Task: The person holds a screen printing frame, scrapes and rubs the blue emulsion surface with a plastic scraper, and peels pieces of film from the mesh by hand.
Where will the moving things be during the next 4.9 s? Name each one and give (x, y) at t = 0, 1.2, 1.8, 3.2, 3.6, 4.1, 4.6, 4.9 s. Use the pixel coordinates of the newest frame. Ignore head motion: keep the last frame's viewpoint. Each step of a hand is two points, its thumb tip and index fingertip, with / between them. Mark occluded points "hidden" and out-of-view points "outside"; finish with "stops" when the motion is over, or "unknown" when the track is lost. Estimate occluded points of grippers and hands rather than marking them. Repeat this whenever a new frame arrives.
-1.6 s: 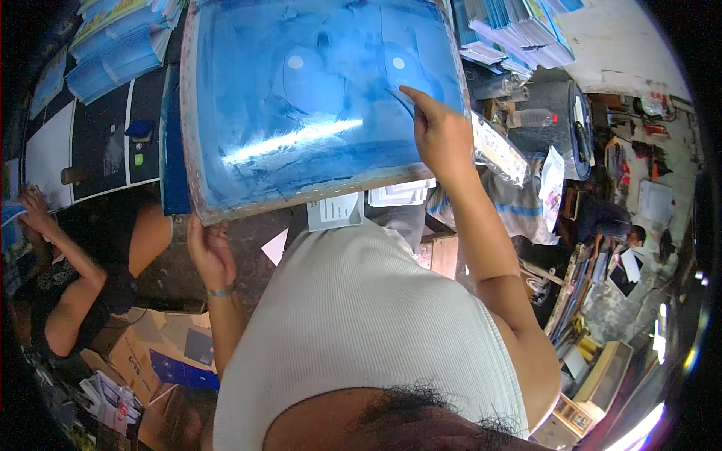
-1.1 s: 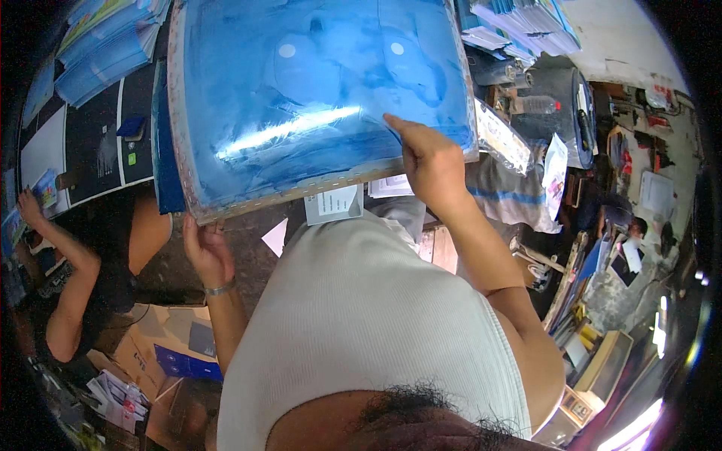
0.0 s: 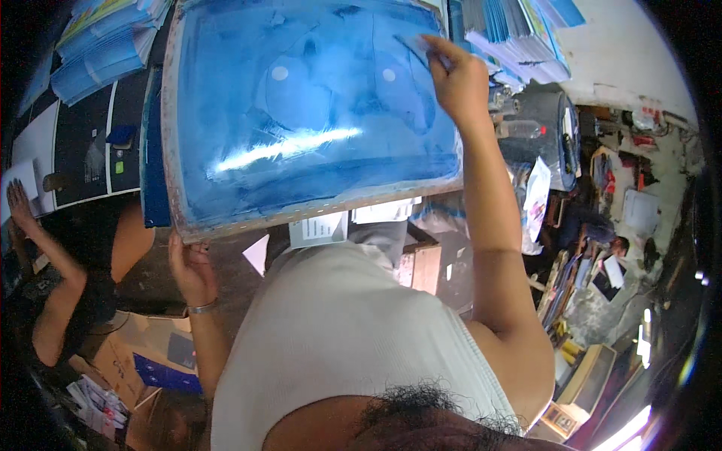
blue screen printing frame: (318, 92) (309, 101) (307, 106) (309, 97) (309, 92) (299, 92) stops
clear plastic scraper: (415, 50) (309, 12) (287, 41) (391, 26) (372, 27) (402, 31) (409, 40) (414, 43)
left hand: (173, 242)/(180, 224) (171, 246)/(181, 227) (173, 254)/(180, 229) (166, 267)/(165, 241) (162, 264)/(163, 238) (157, 264)/(157, 238) stops
right hand: (425, 59)/(414, 43) (331, 5)/(310, 4) (317, 20)/(294, 34) (404, 16)/(396, 23) (388, 17)/(378, 25) (416, 24)/(406, 28) (425, 38)/(413, 37) (434, 50)/(422, 36)

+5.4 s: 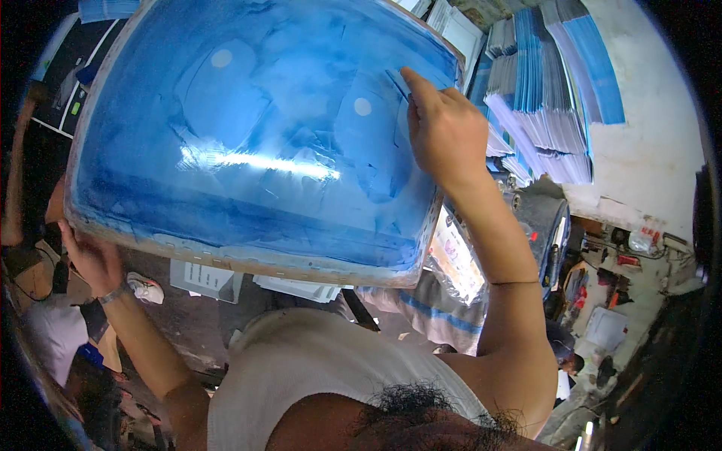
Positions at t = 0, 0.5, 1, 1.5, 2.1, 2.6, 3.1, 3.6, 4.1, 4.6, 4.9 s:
blue screen printing frame: (282, 106) (286, 106) (286, 106) (284, 105) (281, 108) (273, 102) (268, 102) (267, 102) (262, 99) stops
clear plastic scraper: (399, 86) (408, 92) (411, 99) (410, 58) (406, 124) (407, 104) (387, 70) (394, 101) (406, 119) (389, 57) (389, 92)
right hand: (416, 104)/(404, 76) (426, 93)/(419, 69) (420, 91)/(423, 75) (434, 61)/(421, 45) (449, 127)/(419, 116) (438, 111)/(412, 99) (426, 84)/(398, 74) (430, 107)/(405, 99) (440, 128)/(419, 118) (425, 70)/(399, 54) (425, 100)/(402, 91)

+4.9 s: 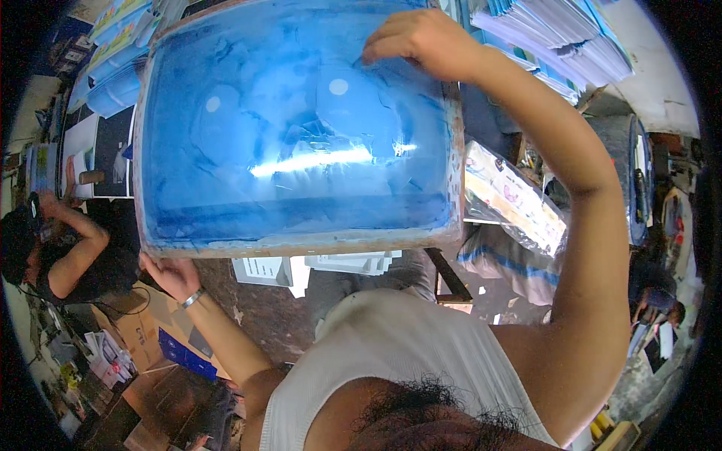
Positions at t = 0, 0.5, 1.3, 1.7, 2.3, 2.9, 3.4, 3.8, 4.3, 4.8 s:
clear plastic scraper: (362, 61) (395, 70) (385, 91) (409, 113) (409, 167) (397, 153) (379, 157) (339, 159) (325, 119) (310, 81)
left hand: (142, 255)/(148, 233) (139, 251)/(147, 227) (140, 250)/(146, 228) (140, 251)/(146, 228) (141, 251)/(147, 228) (147, 258)/(149, 237) (150, 261)/(151, 242) (149, 265)/(156, 242) (154, 268)/(160, 244) (157, 261)/(162, 238)
right hand: (402, 51)/(373, 55) (439, 63)/(410, 66) (422, 77)/(396, 87) (445, 102)/(420, 109) (444, 170)/(417, 155) (407, 141)/(403, 108) (387, 152)/(373, 124) (355, 156)/(328, 134) (302, 188)/(269, 178) (317, 56)/(308, 59)

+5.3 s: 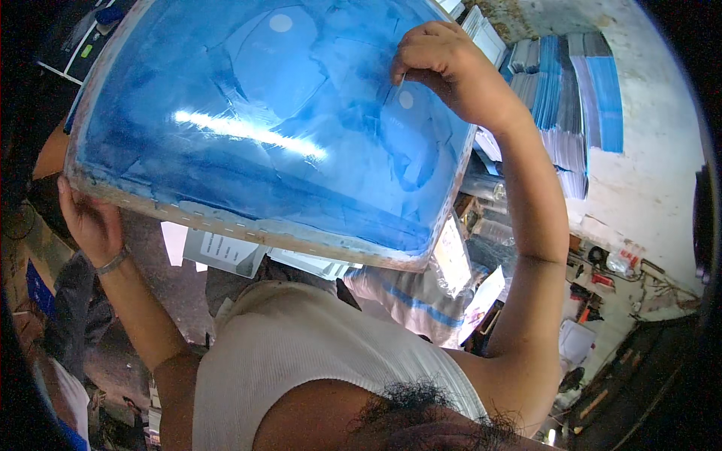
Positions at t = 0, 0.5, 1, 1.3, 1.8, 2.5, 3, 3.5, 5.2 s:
blue screen printing frame: (305, 83) (303, 83) (298, 84) (299, 85) (299, 85) (304, 81) (300, 81) (299, 82) (287, 90)
clear plastic scraper: (394, 88) (377, 72) (349, 103) (343, 114) (374, 77) outside outside outside (239, 21)
right hand: (407, 74)/(404, 73) (391, 64)/(384, 60) (367, 96)/(361, 77) (358, 101)/(356, 81) (388, 66)/(388, 47) outside outside outside outside

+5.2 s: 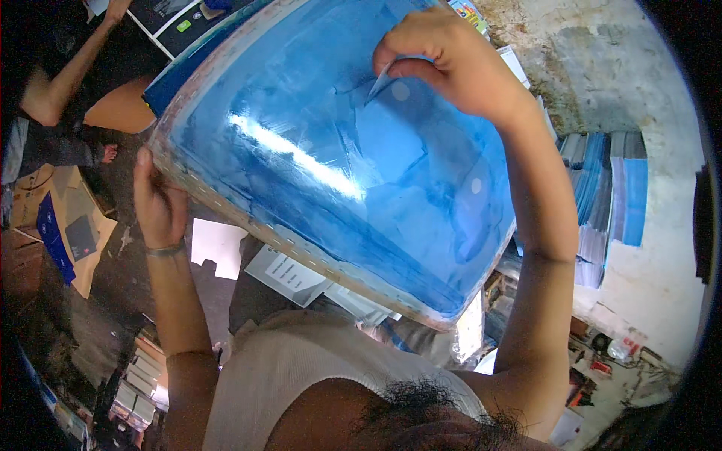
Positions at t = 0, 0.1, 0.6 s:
clear plastic scraper: (379, 83) (367, 86) (353, 81)
right hand: (397, 67)/(389, 61) (385, 74)/(376, 69) (360, 67)/(355, 63)

